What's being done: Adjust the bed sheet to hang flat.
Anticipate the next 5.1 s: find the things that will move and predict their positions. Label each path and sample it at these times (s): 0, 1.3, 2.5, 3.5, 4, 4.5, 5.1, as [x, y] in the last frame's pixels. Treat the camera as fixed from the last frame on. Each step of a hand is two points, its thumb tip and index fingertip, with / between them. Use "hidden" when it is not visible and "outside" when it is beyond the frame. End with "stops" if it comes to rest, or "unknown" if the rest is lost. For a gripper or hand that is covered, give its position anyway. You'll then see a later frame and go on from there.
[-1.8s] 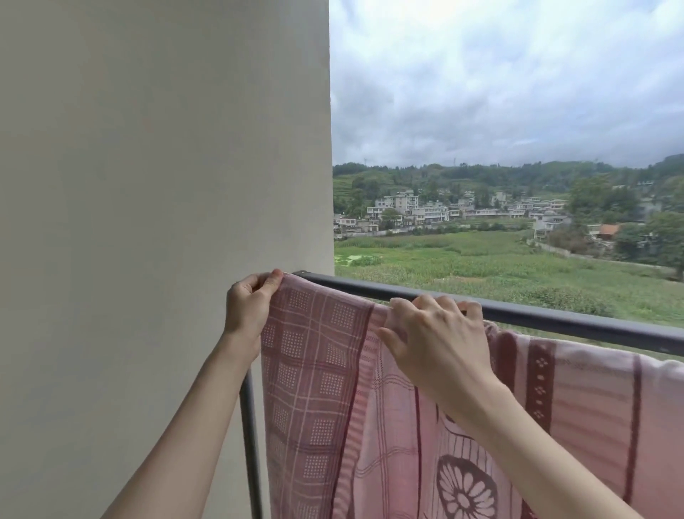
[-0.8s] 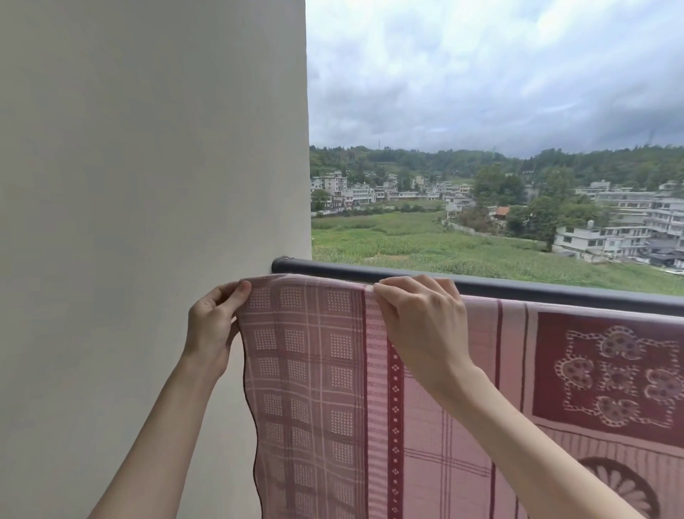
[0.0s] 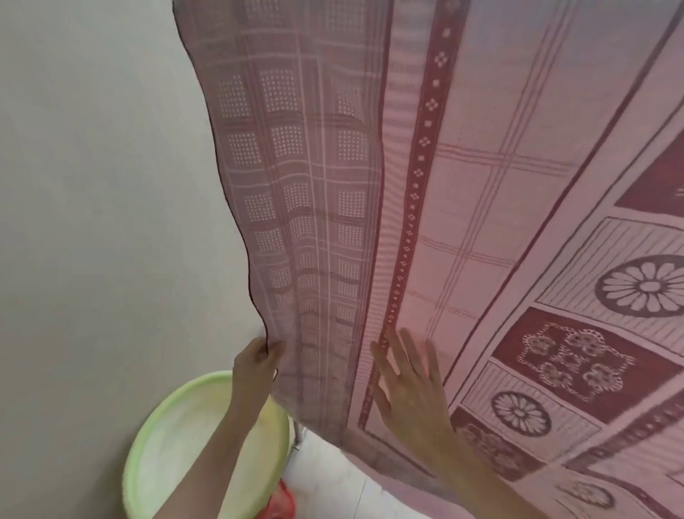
pink patterned bed sheet: [481, 235] [393, 428] [398, 397] [390, 409] [406, 423] [493, 384] [493, 384]
left hand: [286, 343]/[272, 363] [334, 432]/[335, 437] [340, 424]/[341, 419] [328, 444]/[329, 440] [337, 457]/[341, 453] outside outside
right hand: [375, 382]/[376, 348] [408, 470]/[407, 467] [404, 462]/[403, 453] [396, 470]/[395, 467] [403, 481]/[404, 478] outside outside

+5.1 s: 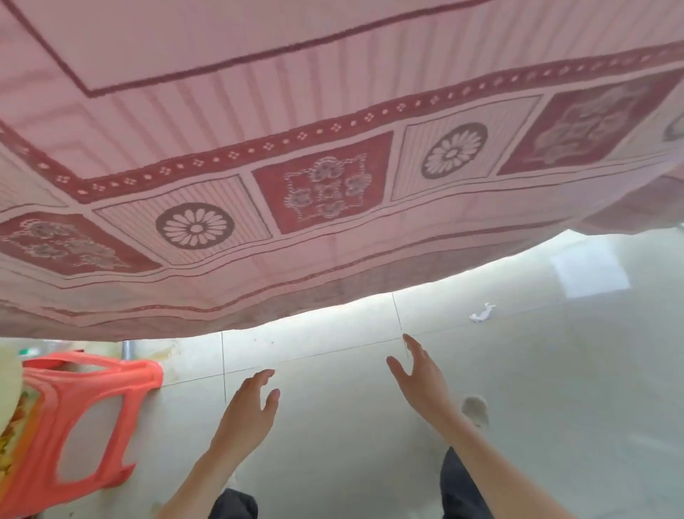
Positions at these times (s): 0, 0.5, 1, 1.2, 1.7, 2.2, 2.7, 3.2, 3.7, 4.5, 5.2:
pink patterned bed sheet: [331, 150] [331, 150] [394, 211] [393, 210] [391, 214] [393, 210] [399, 207] [417, 203] [470, 204] [577, 163] [606, 145]
left hand: [274, 388]/[273, 369] [410, 315]/[400, 312] [375, 270]/[368, 264] [371, 270]/[367, 261] [356, 264]/[360, 266] [357, 256]/[360, 256] [353, 265]/[357, 261] [365, 276]/[368, 275] [470, 299]/[472, 281] [587, 231]/[578, 228] [572, 211]/[572, 213]
right hand: [389, 356]/[405, 332] [469, 301]/[466, 299] [442, 239]/[442, 243] [441, 238]/[444, 243] [438, 246]/[441, 251] [435, 252]/[435, 254] [428, 255]/[427, 251] [436, 262]/[432, 260] [513, 297]/[522, 279] [636, 223]/[625, 218] outside

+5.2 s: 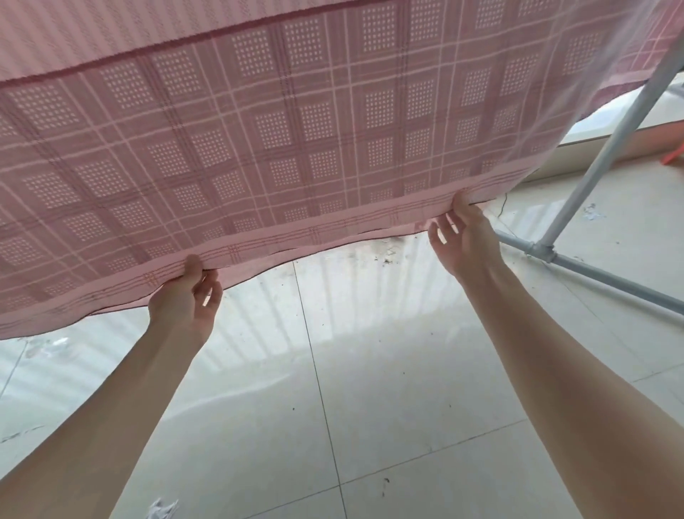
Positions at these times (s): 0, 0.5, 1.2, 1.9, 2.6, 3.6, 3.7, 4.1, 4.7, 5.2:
pink patterned bed sheet: [278, 134] [297, 131] [336, 93] [259, 9] [259, 9] outside outside hidden hidden hidden
left hand: [202, 255]/[201, 258] [253, 247]/[258, 247] [290, 228]/[294, 234] [313, 227]/[318, 244] unknown
right hand: [451, 192]/[450, 198] [424, 214]/[420, 217] [448, 222]/[438, 231] [478, 178]/[478, 202] unknown

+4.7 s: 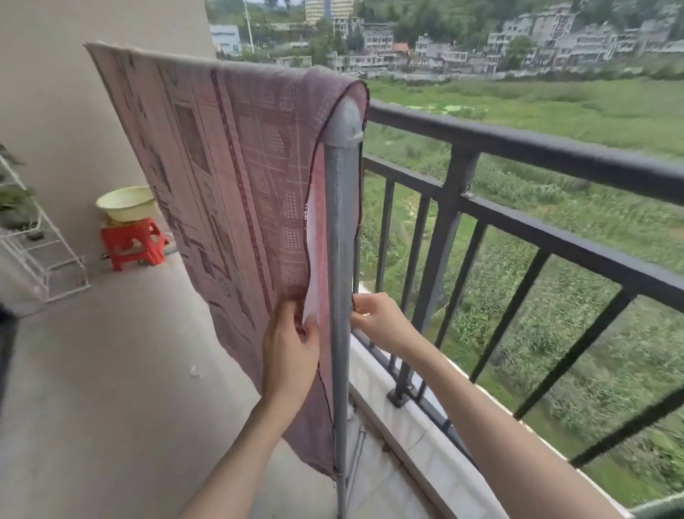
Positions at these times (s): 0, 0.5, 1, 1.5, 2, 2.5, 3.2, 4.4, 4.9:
pink patterned bed sheet: [230, 203] [241, 233] [244, 249] [250, 268] [258, 263] [255, 252] [249, 254] [252, 246] [293, 174]
left hand: [311, 313]/[310, 309] [290, 382]/[291, 375] [286, 391]/[287, 393] [179, 458]/[172, 446] [201, 465]/[202, 455] [286, 452]/[289, 465] [349, 439]/[349, 446] [363, 462]/[360, 427] [182, 493]/[164, 465]
right hand: [339, 308]/[341, 326] [401, 306]/[401, 319] [358, 349]/[370, 368] [416, 329]/[415, 347] [403, 345]/[410, 365] [389, 384]/[396, 404] [367, 412]/[368, 415] [376, 444]/[359, 441] [211, 477]/[208, 433]

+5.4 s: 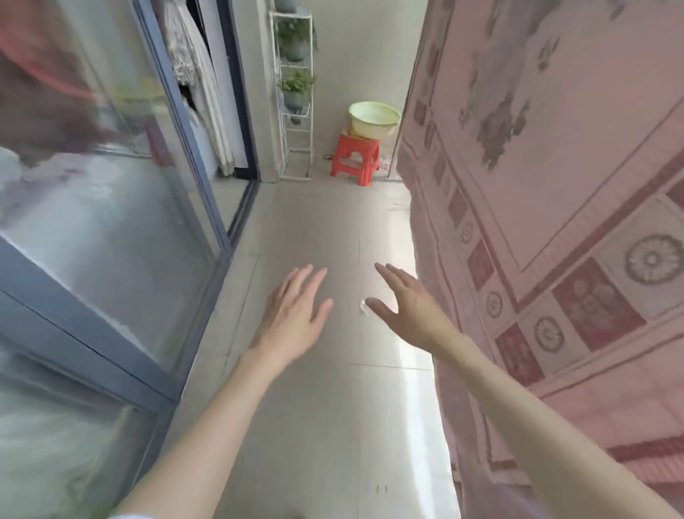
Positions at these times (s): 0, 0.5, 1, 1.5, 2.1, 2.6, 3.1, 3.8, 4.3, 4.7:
pink patterned bed sheet: [556, 214] [556, 214] [556, 214] [556, 214] [556, 214] [460, 19] [456, 9] outside outside outside
left hand: [327, 296]/[320, 264] [309, 146]/[307, 132] [320, 66]/[321, 57] [339, 37]/[344, 35] [389, 23]/[393, 25] [413, 44]/[419, 45] [420, 28]/[424, 26] outside outside [408, 41]/[401, 34]
right hand: [368, 298]/[379, 262] [350, 147]/[360, 128] [339, 53]/[348, 39] [361, 22]/[372, 12] [403, 17]/[411, 6] [419, 55]/[429, 45] [424, 37]/[432, 36] outside outside outside

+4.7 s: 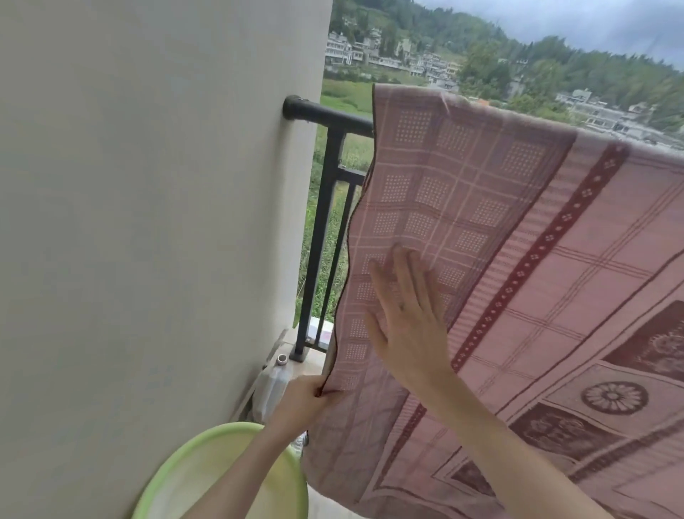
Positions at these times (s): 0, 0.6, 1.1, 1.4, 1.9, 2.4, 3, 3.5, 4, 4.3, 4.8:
pink patterned bed sheet: [502, 310] [468, 319] [470, 320] [475, 319] [455, 321] [458, 330] [433, 350] [436, 350] [449, 328] [531, 330] [531, 330]
left hand: [339, 393]/[331, 411] [324, 452]/[321, 447] [339, 314]/[340, 296] [343, 334]/[345, 334] [317, 345]/[317, 346] [302, 380]/[323, 365] [324, 360]/[326, 361] [316, 376]/[317, 379] [308, 385]/[313, 385] [305, 420]/[308, 402] outside
right hand: [366, 305]/[374, 262] [327, 392]/[351, 382] [371, 414]/[375, 423] [365, 409]/[366, 428] [331, 367]/[325, 370] [325, 356]/[321, 377] [336, 378]/[333, 407] [325, 380]/[321, 399] [320, 387]/[320, 367] [352, 425]/[354, 395] outside

